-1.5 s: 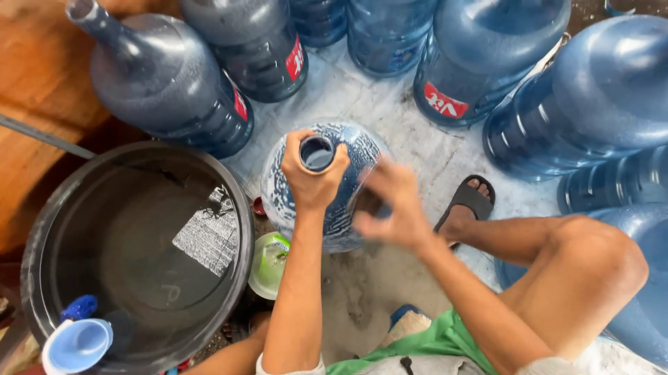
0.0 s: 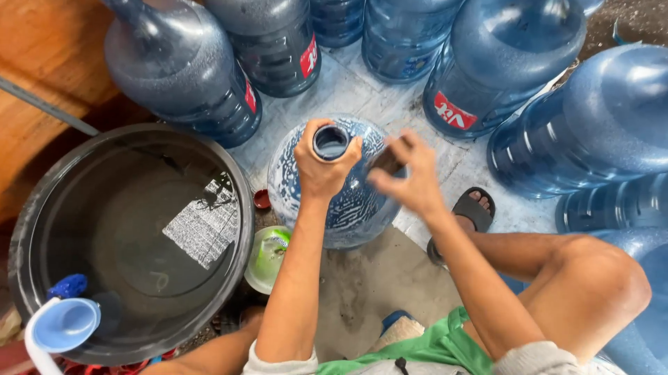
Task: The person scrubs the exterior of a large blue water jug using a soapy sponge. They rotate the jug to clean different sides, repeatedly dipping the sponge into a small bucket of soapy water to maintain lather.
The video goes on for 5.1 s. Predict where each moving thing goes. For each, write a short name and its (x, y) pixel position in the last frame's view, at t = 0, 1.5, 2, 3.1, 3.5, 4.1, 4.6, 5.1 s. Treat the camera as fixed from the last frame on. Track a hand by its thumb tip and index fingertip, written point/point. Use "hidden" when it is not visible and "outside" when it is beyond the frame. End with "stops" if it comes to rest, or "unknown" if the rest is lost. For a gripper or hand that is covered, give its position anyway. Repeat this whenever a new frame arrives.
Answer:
large soapy blue water jug: (334, 182) (323, 195) (334, 186) (397, 181) (393, 171) (401, 181) (398, 186) (393, 183)
dark scrubbing sponge brush: (389, 159) (355, 210) (304, 238) (370, 182) (386, 227) (366, 208) (376, 213) (376, 202)
left hand: (357, 140)/(336, 129) (366, 234)/(360, 224) (318, 250)/(276, 226) (375, 176)/(345, 148) (399, 227)/(366, 207) (377, 210)/(345, 182) (389, 212)/(359, 183) (396, 203)/(380, 174)
right hand: (369, 176)/(385, 136) (374, 250)/(389, 170) (315, 137)/(321, 122) (458, 119)/(468, 113) (465, 117)/(473, 117) (464, 140)/(478, 141) (471, 155)/(479, 154) (458, 152)/(470, 150)

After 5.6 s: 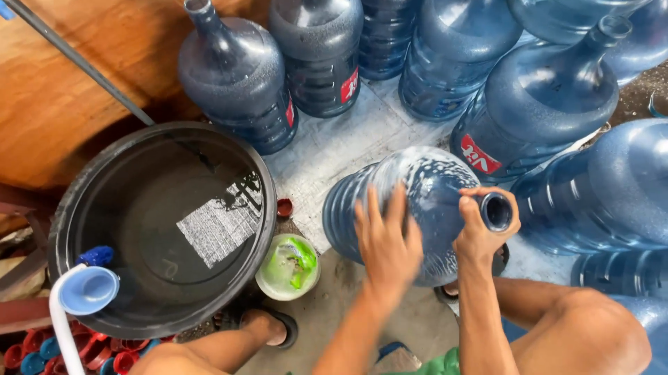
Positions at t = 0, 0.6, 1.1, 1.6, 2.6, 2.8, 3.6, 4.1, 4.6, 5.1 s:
dark scrubbing sponge brush: (395, 214) (389, 186) (384, 203) (380, 220) (416, 249) (374, 164) (360, 213) (411, 238) (416, 250) (411, 246)
left hand: (411, 220)/(403, 185) (399, 198)/(390, 156) (401, 216)/(382, 173) (396, 225)/(370, 186) (430, 258)/(435, 226) (391, 182)/(375, 145) (376, 217)/(353, 180) (423, 241)/(399, 210) (427, 252)/(404, 221) (428, 251)/(414, 213)
right hand: (463, 195)/(476, 196) (482, 220)/(498, 212) (501, 217)/(515, 209) (485, 205)/(497, 197) (479, 184)/(486, 178) (474, 190)/(487, 186) (461, 191)/(483, 181) (501, 168)/(517, 169) (505, 178)/(517, 183) (493, 182)/(506, 185)

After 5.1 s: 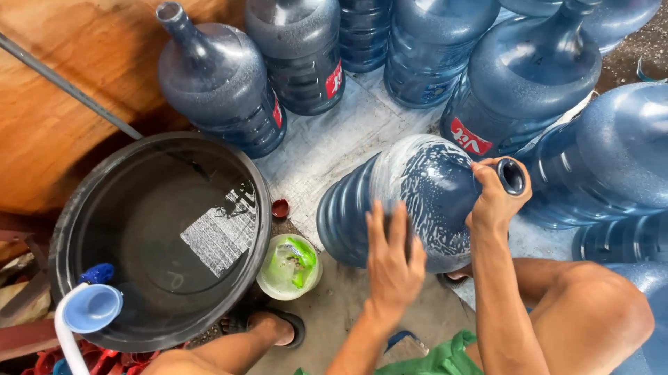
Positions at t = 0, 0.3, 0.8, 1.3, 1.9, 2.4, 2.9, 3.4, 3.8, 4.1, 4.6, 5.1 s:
large soapy blue water jug: (407, 203) (408, 214) (406, 210) (407, 198) (407, 189) (401, 181) (412, 190) (401, 214) (408, 193) (406, 202) (405, 189) (407, 194)
dark scrubbing sponge brush: (401, 235) (381, 178) (378, 174) (385, 238) (405, 259) (293, 252) (294, 264) (370, 200) (409, 229) (380, 157) (388, 157) (375, 167)
left hand: (418, 239)/(400, 203) (396, 188)/(386, 149) (391, 184)/(380, 146) (400, 241)/(375, 209) (422, 260)/(392, 232) (301, 259)/(289, 244) (305, 266)/(298, 260) (383, 207)/(373, 171) (419, 229)/(401, 196) (393, 168)/(376, 127) (405, 168)/(386, 125) (392, 177)/(370, 135)
right hand: (477, 165)/(490, 168) (469, 171)/(483, 169) (468, 169)/(483, 166) (468, 184)/(477, 173) (475, 160)/(485, 157) (463, 147)/(474, 143) (480, 157)/(494, 154) (469, 186)/(481, 183) (500, 166)/(509, 168) (491, 176)/(499, 174) (485, 155)/(493, 162) (477, 161)/(490, 163)

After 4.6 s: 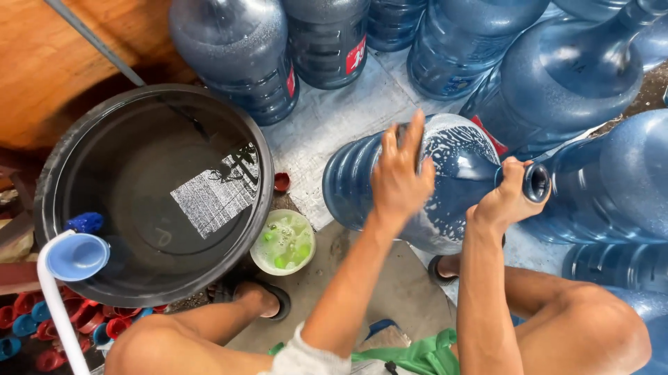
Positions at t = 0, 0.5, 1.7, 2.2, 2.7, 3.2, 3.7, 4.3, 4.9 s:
large soapy blue water jug: (423, 182) (423, 188) (424, 186) (424, 188) (417, 197) (416, 203) (420, 198) (422, 194) (420, 190)
dark scrubbing sponge brush: (413, 146) (398, 155) (383, 215) (387, 216) (385, 226) (384, 240) (397, 242) (380, 213) (375, 223)
left hand: (428, 160)/(419, 111) (414, 168)/(399, 120) (397, 221)/(383, 191) (400, 222)/(385, 190) (396, 233)/(388, 204) (400, 247)/(385, 217) (412, 248)/(398, 217) (386, 216)/(373, 186) (385, 225)/(367, 201)
right hand: (515, 160)/(523, 169) (505, 164)/(518, 169) (526, 168)/(534, 171) (529, 177)/(537, 180) (522, 189)/(528, 189) (525, 186)/(544, 195) (537, 184)/(546, 188) (522, 213)/(536, 199) (513, 208)/(525, 188)

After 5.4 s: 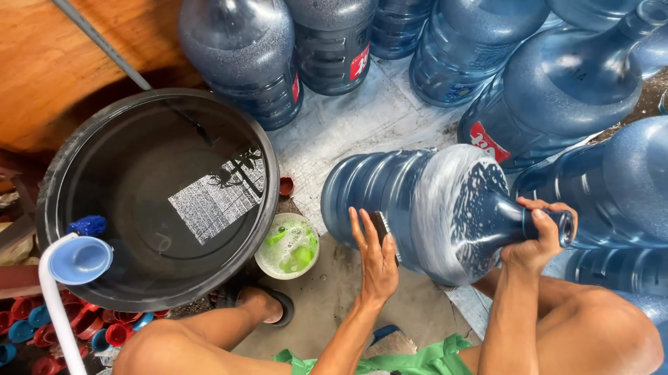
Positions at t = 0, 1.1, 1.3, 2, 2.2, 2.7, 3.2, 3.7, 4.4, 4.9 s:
large soapy blue water jug: (426, 210) (426, 217) (425, 217) (416, 217) (416, 206) (418, 186) (422, 192) (423, 195) stops
dark scrubbing sponge brush: (382, 233) (372, 221) (377, 221) (368, 215) (386, 220) (400, 225) (366, 195) (387, 224) (391, 212) (418, 232)
left hand: (387, 237)/(362, 212) (409, 254)/(359, 207) (399, 232)/(353, 204) (387, 223)/(344, 201) (410, 238)/(360, 198) (431, 245)/(385, 202) (388, 204)/(343, 176) (414, 250)/(381, 202) (420, 245)/(379, 188) (447, 260)/(413, 210)
right hand: (537, 215)/(549, 209) (542, 231)/(550, 219) (540, 229)/(549, 216) (528, 231)/(538, 212) (543, 183)/(568, 185) (485, 113)/(503, 107) (471, 119)/(487, 110) (470, 124)/(481, 112) (457, 124)/(471, 108) (474, 125)/(488, 112)

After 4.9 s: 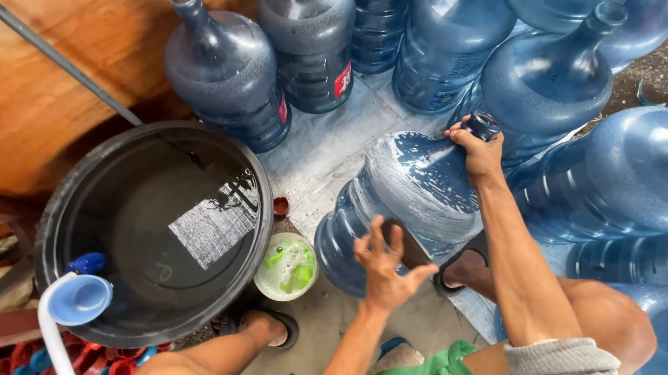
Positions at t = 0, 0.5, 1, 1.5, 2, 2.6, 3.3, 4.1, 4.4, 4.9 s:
large soapy blue water jug: (407, 208) (404, 209) (408, 219) (397, 219) (381, 182) (388, 168) (385, 202) (385, 202) (384, 205) (380, 204)
dark scrubbing sponge brush: (407, 245) (373, 217) (357, 207) (339, 231) (377, 225) (416, 207) (434, 230) (437, 178) (429, 166) (408, 144)
left hand: (439, 270)/(399, 224) (407, 230)/(358, 194) (370, 221)/(346, 186) (359, 247)/(317, 201) (407, 240)/(359, 191) (412, 141)/(387, 117) (390, 187)/(390, 175) (393, 184)/(385, 172) stops
right hand: (450, 135)/(461, 121) (444, 135)/(455, 120) (442, 146)/(451, 127) (405, 157)/(415, 134) (375, 178)/(405, 135) (403, 215)/(430, 191) (427, 233)/(442, 216) (435, 179)/(437, 166) (428, 165)/(425, 157) (409, 145)/(405, 137)

